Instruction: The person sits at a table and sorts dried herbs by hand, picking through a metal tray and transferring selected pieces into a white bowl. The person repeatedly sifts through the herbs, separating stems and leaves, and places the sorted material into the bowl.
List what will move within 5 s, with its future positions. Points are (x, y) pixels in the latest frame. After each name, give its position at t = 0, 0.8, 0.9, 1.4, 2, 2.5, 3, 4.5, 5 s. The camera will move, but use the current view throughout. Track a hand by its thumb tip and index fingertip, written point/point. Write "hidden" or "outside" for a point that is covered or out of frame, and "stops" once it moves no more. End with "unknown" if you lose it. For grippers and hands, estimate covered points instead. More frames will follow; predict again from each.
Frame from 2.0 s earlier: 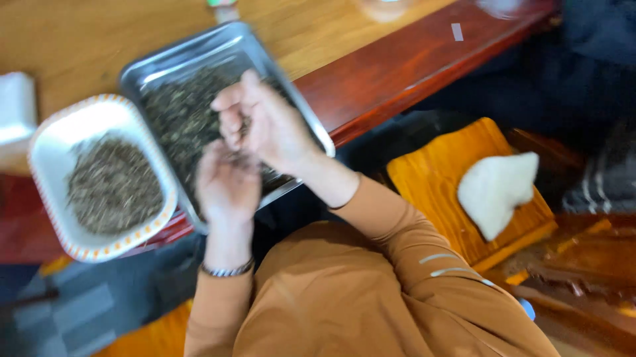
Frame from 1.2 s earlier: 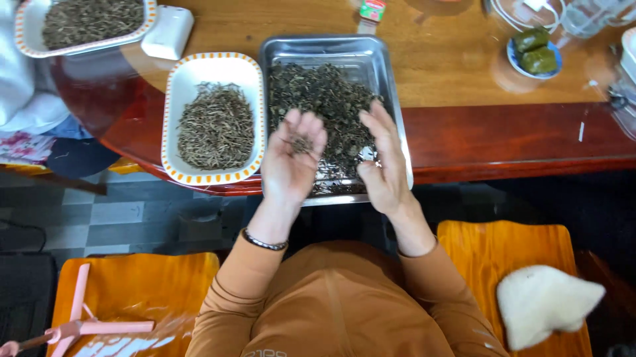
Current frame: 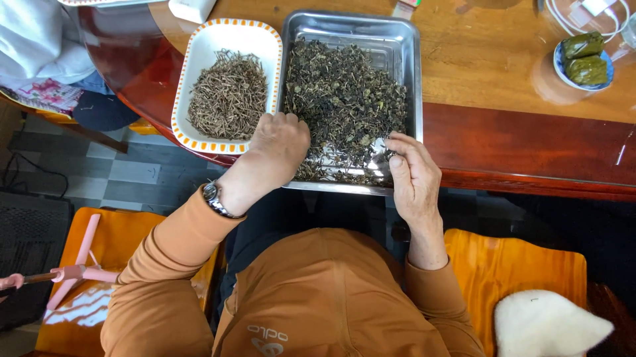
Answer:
left hand: (287, 145)/(293, 140) (322, 143)/(335, 120) (310, 164)/(317, 141) (331, 161)/(335, 125) (327, 112)/(338, 109) (324, 133)/(328, 127) (339, 117)/(341, 110) (324, 123)/(328, 115) (354, 206)/(351, 189)
right hand: (396, 155)/(385, 140) (399, 156)/(398, 149) (390, 167)/(392, 153) (352, 171)/(360, 129) (378, 130)/(374, 119) (354, 121)/(353, 115) (369, 102)/(367, 118) (369, 127)/(368, 131) (376, 140)/(377, 151)

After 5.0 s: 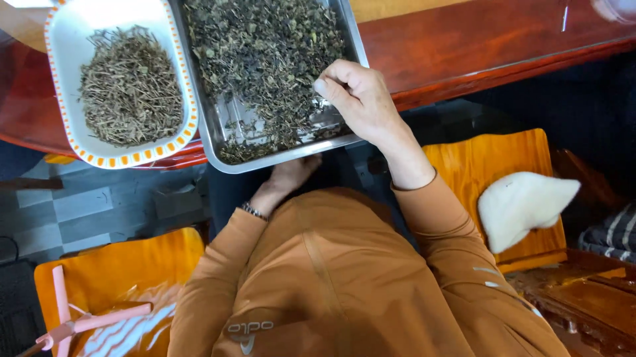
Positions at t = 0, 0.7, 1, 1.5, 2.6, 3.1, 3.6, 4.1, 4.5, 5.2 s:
left hand: (321, 158)/(312, 142) (350, 185)/(358, 168) (309, 170)/(318, 153) (232, 138)/(222, 130) (199, 156)/(155, 136) (206, 154)/(164, 136) (214, 142)/(199, 131) (273, 90)/(273, 78) (280, 87)/(276, 74) (259, 77)/(257, 78)
right hand: (315, 80)/(321, 93) (313, 86)/(313, 83) (294, 68)/(290, 71) (269, 67)/(269, 67) (277, 60)/(279, 61) (290, 95)/(286, 96) (300, 74)/(301, 74) (310, 64)/(302, 71) (322, 47)/(314, 53) (295, 62)/(295, 59)

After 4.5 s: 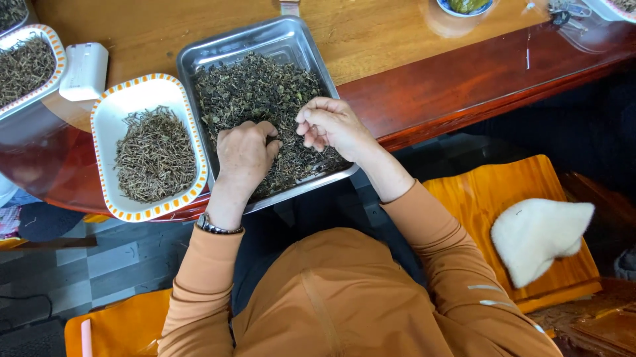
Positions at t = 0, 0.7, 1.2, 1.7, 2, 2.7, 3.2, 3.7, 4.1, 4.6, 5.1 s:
left hand: (277, 145)/(274, 135) (256, 140)/(254, 141) (257, 139)/(250, 142) (238, 145)/(239, 134) (237, 146)/(238, 135) (247, 144)/(245, 134) (254, 148)/(252, 134) (276, 155)/(263, 134) (255, 146)/(251, 139) (242, 155)/(236, 146) (247, 156)/(242, 148)
right hand: (305, 113)/(299, 117) (287, 125)/(287, 122) (289, 116)/(292, 119) (278, 148)/(271, 147) (283, 146)/(276, 148) (278, 145)/(282, 145) (275, 131)/(274, 135) (272, 137)/(274, 143) (282, 129)/(279, 137) (282, 149)/(284, 150) (282, 128)/(286, 135)

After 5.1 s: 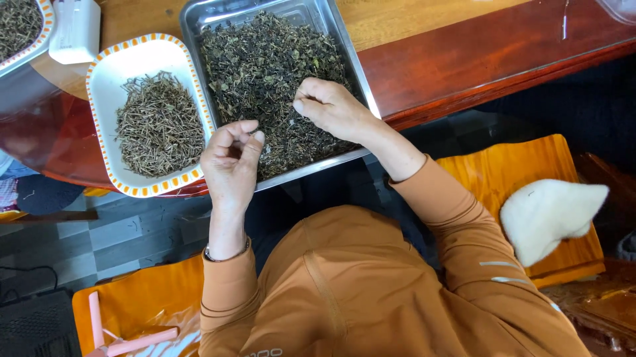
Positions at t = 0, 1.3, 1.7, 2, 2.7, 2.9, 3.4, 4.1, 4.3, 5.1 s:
left hand: (259, 132)/(254, 123) (224, 121)/(228, 126) (220, 125)/(225, 125) (227, 133)/(229, 133) (279, 158)/(256, 121) (292, 155)/(262, 132) (277, 103)/(272, 100) (268, 99)/(267, 83) (272, 98)/(273, 86) (271, 90)/(273, 85)
right hand: (298, 102)/(301, 110) (286, 155)/(284, 161) (258, 160)/(247, 157) (262, 166)/(254, 165) (328, 147)/(322, 106) (318, 148)/(316, 113) (292, 99)/(294, 94) (290, 85)/(273, 80) (283, 86)/(276, 84) (277, 51)/(281, 53)

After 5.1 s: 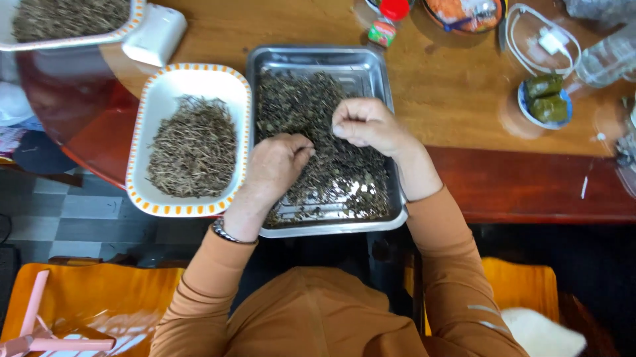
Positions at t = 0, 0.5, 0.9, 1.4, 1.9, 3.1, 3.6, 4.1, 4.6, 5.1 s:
white bowl with orange-striped rim: (190, 140) (190, 140) (190, 140) (190, 140) (190, 140) (180, 134) (198, 129) (199, 137) (191, 135) (191, 135)
left hand: (310, 150)/(314, 146) (312, 149)/(319, 141) (317, 150)/(325, 141) (319, 138)/(320, 131) (317, 132)/(312, 128) (137, 194)/(113, 178) (165, 187)/(136, 173) (173, 190)/(143, 181) (152, 191)/(126, 169) (322, 170)/(314, 164)
right hand: (332, 125)/(335, 128) (335, 134)/(334, 133) (336, 154)/(332, 147) (347, 116)/(347, 118) (361, 123)/(354, 117) (356, 107)/(351, 103) (356, 98)/(350, 98) (356, 109)/(351, 107) (360, 107)/(360, 108) (352, 126)/(350, 122)

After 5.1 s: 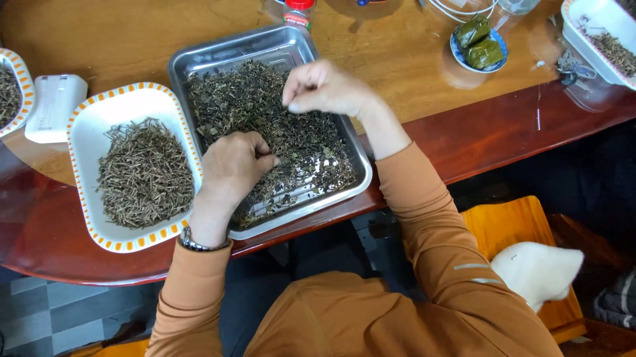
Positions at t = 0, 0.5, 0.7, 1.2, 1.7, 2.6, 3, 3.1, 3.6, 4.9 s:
left hand: (278, 159)/(268, 156) (268, 148)/(269, 146) (260, 134)/(264, 135) (235, 116)/(241, 124) (247, 126)/(247, 120) (263, 152)/(265, 152) (265, 142)/(254, 144) (272, 151)/(262, 150) (270, 158)/(273, 159) (263, 150)/(265, 144)
right hand: (291, 108)/(286, 105) (277, 131)/(272, 127) (271, 113)/(273, 116) (274, 127)/(271, 122) (274, 127)/(275, 128) (273, 119)/(277, 124) (281, 136)/(280, 129) (284, 147)/(282, 141) (282, 143)/(281, 140) (283, 149)/(277, 141)

